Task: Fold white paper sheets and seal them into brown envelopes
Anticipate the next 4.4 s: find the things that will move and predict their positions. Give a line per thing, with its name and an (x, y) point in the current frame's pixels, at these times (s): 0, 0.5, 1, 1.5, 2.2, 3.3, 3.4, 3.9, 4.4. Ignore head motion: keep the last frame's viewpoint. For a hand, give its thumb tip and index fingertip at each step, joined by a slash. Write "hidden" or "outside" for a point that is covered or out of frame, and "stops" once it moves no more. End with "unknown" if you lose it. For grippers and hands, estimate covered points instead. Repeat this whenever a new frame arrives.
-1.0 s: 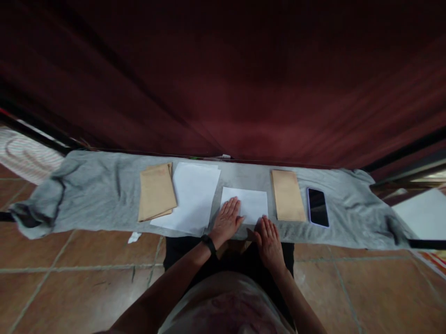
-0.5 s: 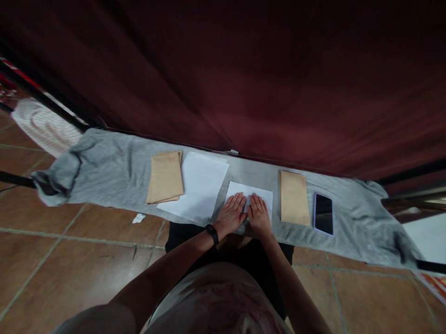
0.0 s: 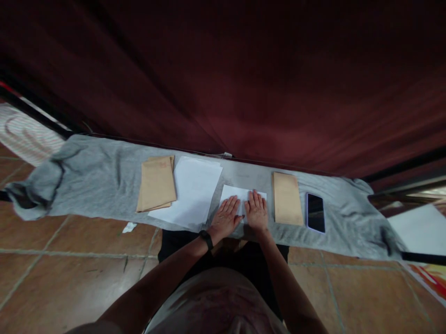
left hand: (241, 218)/(240, 203) (248, 208)/(246, 195) (240, 202)/(239, 189) (243, 210)/(245, 198) (239, 209)/(242, 197) (236, 220)/(239, 205) (239, 224)/(243, 209) (232, 230)/(233, 212) (239, 231)/(242, 214)
right hand: (247, 204)/(250, 193) (247, 204)/(250, 193) (246, 204)/(250, 193) (246, 204)/(250, 193) (242, 207)/(243, 195) (256, 236)/(260, 220) (248, 233)/(251, 217) (257, 243)/(260, 226) (245, 232)/(247, 216)

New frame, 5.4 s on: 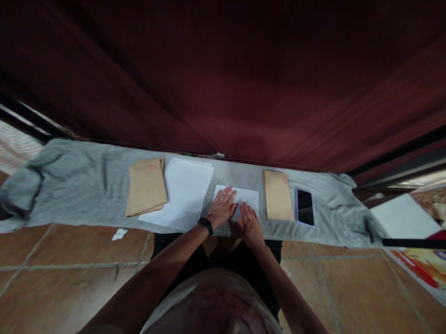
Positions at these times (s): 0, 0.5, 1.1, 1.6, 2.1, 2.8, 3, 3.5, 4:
folded white paper sheet: (236, 204) (236, 204) (236, 204) (236, 204) (236, 204) (235, 204) (235, 203) (239, 184) (238, 206)
left hand: (234, 205)/(235, 193) (232, 205)/(235, 193) (234, 205)/(235, 193) (234, 205)/(235, 193) (233, 205)/(234, 193) (226, 219)/(226, 204) (226, 219)/(227, 205) (214, 212)/(214, 198) (237, 219)/(244, 210)
right hand: (238, 221)/(239, 206) (237, 209)/(241, 197) (244, 216)/(252, 203) (238, 222)/(244, 208) (244, 227)/(252, 213) (253, 211)/(256, 211) (253, 210)/(254, 213) (254, 204)/(250, 202) (243, 237)/(233, 229)

